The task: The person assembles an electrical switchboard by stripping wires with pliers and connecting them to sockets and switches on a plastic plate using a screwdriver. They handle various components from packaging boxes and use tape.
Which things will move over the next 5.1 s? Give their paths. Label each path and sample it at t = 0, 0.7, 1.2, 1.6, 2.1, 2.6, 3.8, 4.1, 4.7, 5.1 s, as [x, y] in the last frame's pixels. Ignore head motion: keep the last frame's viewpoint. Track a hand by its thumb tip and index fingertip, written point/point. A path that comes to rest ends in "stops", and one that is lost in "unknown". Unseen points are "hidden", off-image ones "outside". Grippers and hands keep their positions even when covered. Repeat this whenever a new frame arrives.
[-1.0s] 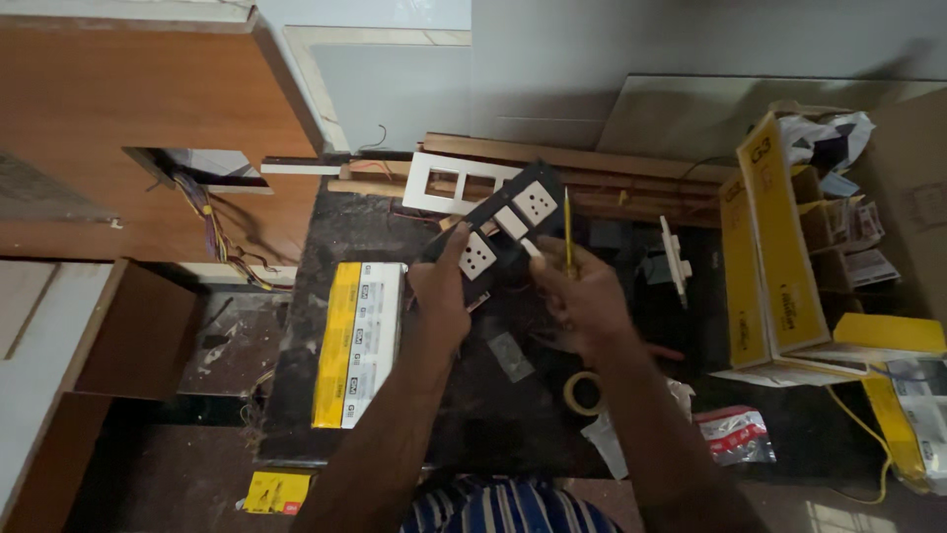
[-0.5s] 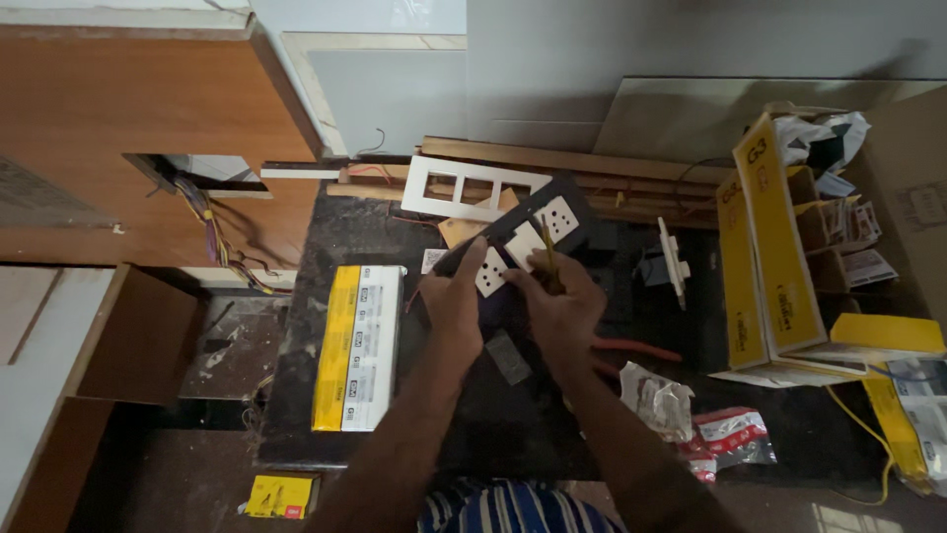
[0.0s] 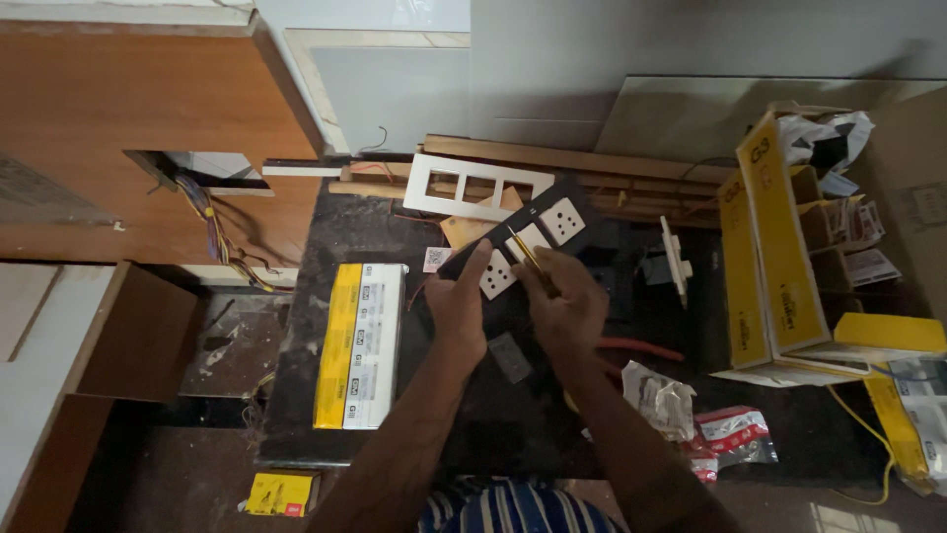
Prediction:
black switchboard plate with white sockets: [525, 249] [535, 255] [511, 233] [458, 216] [420, 273] hidden [318, 277] stops
yellow tester screwdriver: [533, 261] [593, 250] [548, 245] [500, 210] [464, 252] [433, 278] [570, 216] [553, 232] [560, 260] [582, 261]
yellow and white plastic packet: [360, 346] [360, 346] [360, 346] [360, 346] [347, 345] [330, 287] [467, 302] [475, 256] [491, 273] [507, 279]
small white switch module: [521, 249] [533, 259] [509, 240] [463, 223] [422, 264] hidden [351, 292] stops
left hand: [484, 249]/[474, 236] [494, 258]/[486, 251] [461, 249]/[471, 243] [388, 285]/[334, 257] [360, 280]/[329, 260] [299, 194]/[314, 185] [470, 195]/[479, 197] [395, 189]/[406, 188] [431, 186]/[445, 203] [446, 205]/[456, 219]
right hand: [518, 269]/[534, 254] [531, 267]/[544, 265] [516, 269]/[521, 274] [490, 243]/[494, 238] [458, 279]/[466, 274] [422, 291]/[428, 290] [599, 216]/[595, 203] [524, 276]/[536, 279] [541, 263]/[559, 291] [563, 271]/[575, 279]

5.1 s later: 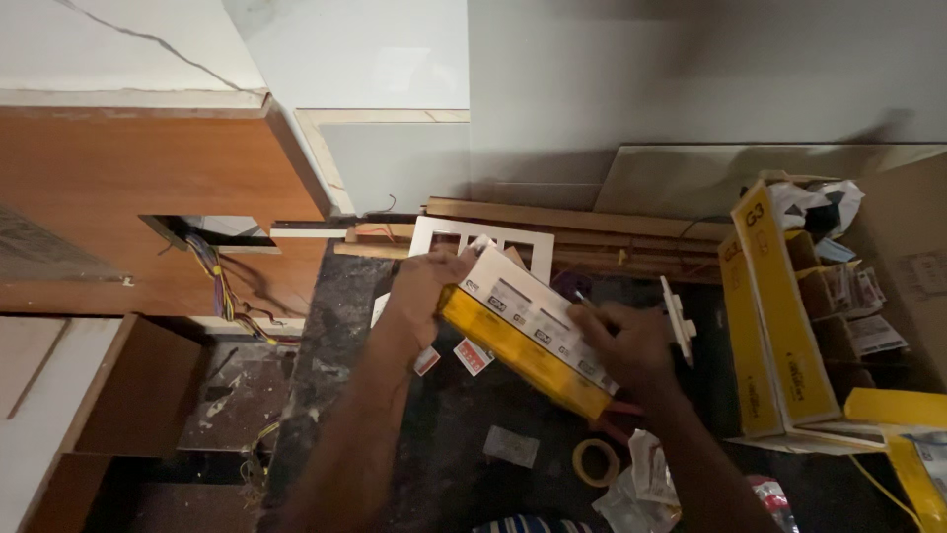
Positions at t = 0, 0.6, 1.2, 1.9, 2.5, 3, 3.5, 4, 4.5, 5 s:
yellow tester screwdriver: [595, 311] [614, 321] [602, 316] [597, 345] [667, 289] [670, 287] hidden hidden hidden [711, 187]
yellow and white plastic packet: [530, 330] [544, 323] [516, 317] [523, 340] [555, 315] [560, 296] [532, 316] [541, 303] [555, 296] [571, 282]
left hand: [467, 256]/[475, 269] [476, 265]/[501, 281] [504, 312]/[495, 283] [487, 285]/[502, 308] [458, 281]/[473, 298] [445, 272]/[460, 278] [495, 326]/[501, 333] [436, 272]/[462, 282] [448, 294]/[480, 310] [438, 295]/[473, 309]
right hand: [576, 320]/[588, 328] [592, 318]/[596, 341] [580, 314]/[590, 333] [585, 324]/[617, 330] [699, 297]/[707, 288] [643, 298]/[642, 298] [607, 309]/[600, 326] [633, 277]/[622, 283] [626, 269]/[619, 262] [669, 243]/[659, 246]

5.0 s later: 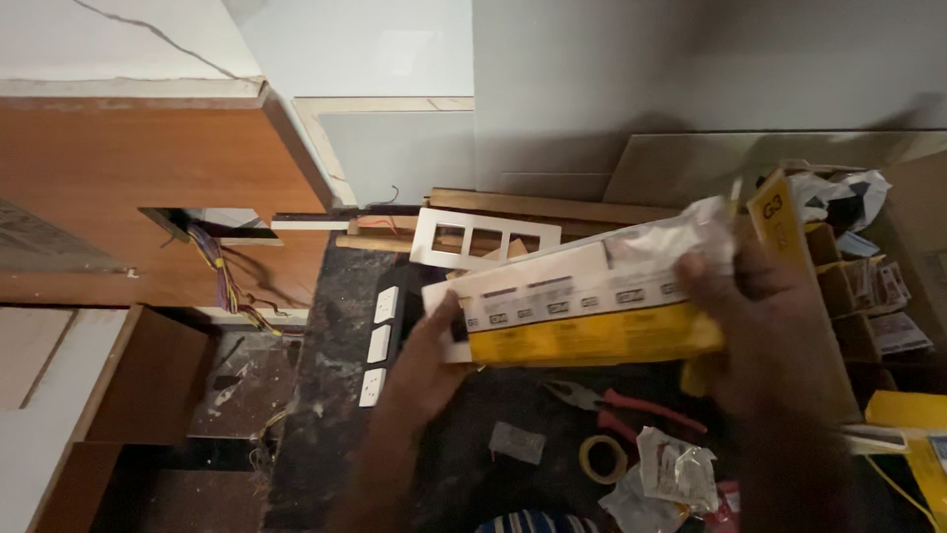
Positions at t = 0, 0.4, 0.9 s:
yellow tester screwdriver: [734, 200] [847, 205] [856, 222]
yellow and white plastic packet: [589, 296] [691, 307] [718, 300]
white three-window cover plate: [444, 317] [456, 324] [408, 316]
left hand: [445, 301]/[480, 315] [408, 304]/[396, 297] [364, 296]/[342, 289]
right hand: [689, 256]/[678, 259] [772, 263]/[768, 270] [787, 260]/[791, 272]

